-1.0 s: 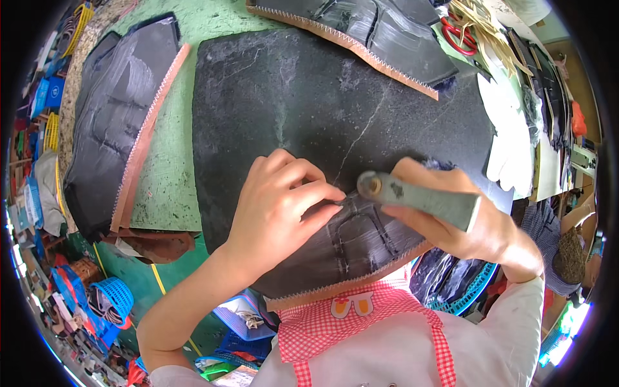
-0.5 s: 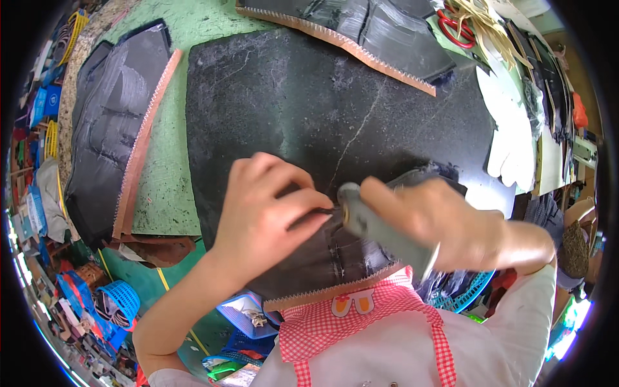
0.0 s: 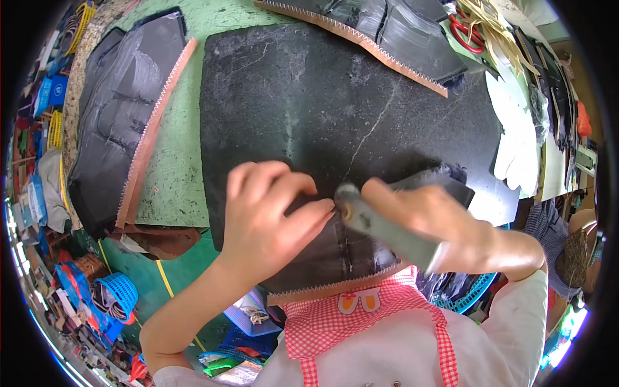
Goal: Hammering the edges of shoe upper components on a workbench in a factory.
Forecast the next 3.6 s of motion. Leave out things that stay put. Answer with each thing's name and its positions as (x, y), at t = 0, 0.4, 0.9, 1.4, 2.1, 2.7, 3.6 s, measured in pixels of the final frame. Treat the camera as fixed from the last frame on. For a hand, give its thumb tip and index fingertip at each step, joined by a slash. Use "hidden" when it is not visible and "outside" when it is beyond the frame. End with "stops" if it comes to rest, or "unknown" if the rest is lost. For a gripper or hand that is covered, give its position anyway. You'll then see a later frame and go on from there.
metal cobbler's hammer: (389, 228) (378, 231) (357, 256) (353, 245) (324, 266) (341, 248) (416, 69)
black shoe upper with tan trim: (343, 252) (337, 253) (325, 264) (325, 266) (300, 274) (316, 265) (316, 214)
left hand: (312, 215)/(316, 205) (306, 224)/(308, 212) (300, 223)/(299, 213) (284, 240)/(287, 231) (260, 237)/(257, 218) (271, 247)/(267, 245) (208, 225)/(195, 206)
right hand: (384, 227)/(379, 202) (372, 229)/(367, 204) (359, 239)/(358, 220) (342, 244)/(343, 224) (323, 266)/(318, 237) (322, 256)/(320, 228) (385, 90)/(384, 72)

